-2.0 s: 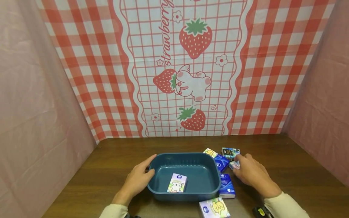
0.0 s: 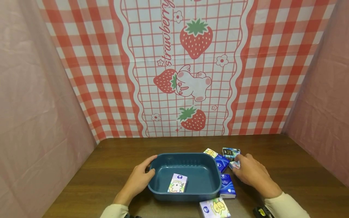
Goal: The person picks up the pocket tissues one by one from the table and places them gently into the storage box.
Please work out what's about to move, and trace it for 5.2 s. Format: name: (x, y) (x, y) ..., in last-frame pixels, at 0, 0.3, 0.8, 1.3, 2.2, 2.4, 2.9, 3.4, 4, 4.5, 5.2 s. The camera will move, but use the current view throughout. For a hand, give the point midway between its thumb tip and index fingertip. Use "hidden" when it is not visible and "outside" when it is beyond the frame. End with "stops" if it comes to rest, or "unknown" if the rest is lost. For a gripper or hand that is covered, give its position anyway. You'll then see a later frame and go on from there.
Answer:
light blue cartoon tissue pack: (234, 165) (235, 165) (234, 164) (233, 163) (229, 160) (228, 160) (226, 159) (225, 159) (223, 158) (220, 159) (216, 161)
right hand: (237, 164) (237, 164) (236, 163) (235, 162) (230, 159) (229, 158) (227, 157) (226, 158) (224, 156) (221, 157) (218, 158)

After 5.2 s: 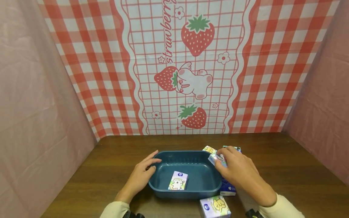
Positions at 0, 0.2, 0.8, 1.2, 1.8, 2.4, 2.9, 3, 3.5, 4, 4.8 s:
light blue cartoon tissue pack: (217, 159) (216, 160) (213, 161) (211, 162) (208, 163) (205, 166) (203, 169) (202, 169) (199, 173) (198, 177) (197, 178)
right hand: (218, 156) (217, 157) (215, 158) (213, 160) (209, 162) (206, 166) (203, 169) (202, 170) (200, 175) (200, 179) (199, 180)

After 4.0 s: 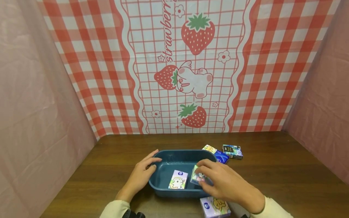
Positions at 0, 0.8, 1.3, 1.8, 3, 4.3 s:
right hand: (200, 178) (199, 179) (199, 179) (200, 180) (208, 170) (216, 161)

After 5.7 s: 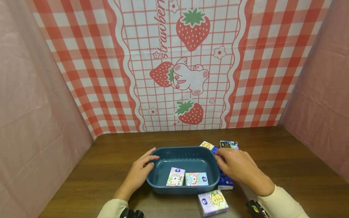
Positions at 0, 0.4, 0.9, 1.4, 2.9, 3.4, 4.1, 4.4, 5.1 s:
right hand: (218, 157) (219, 158) (218, 160) (218, 163) (224, 169) stops

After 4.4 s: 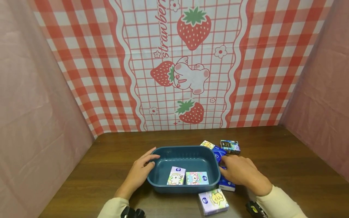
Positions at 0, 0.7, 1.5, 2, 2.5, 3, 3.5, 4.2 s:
dark blue tissue pack: (227, 181) (228, 181) (229, 180) (229, 178) (229, 178) (228, 177) (229, 177) (228, 174)
right hand: (222, 167) (222, 167) (222, 165) (223, 162) (223, 162) (223, 161) stops

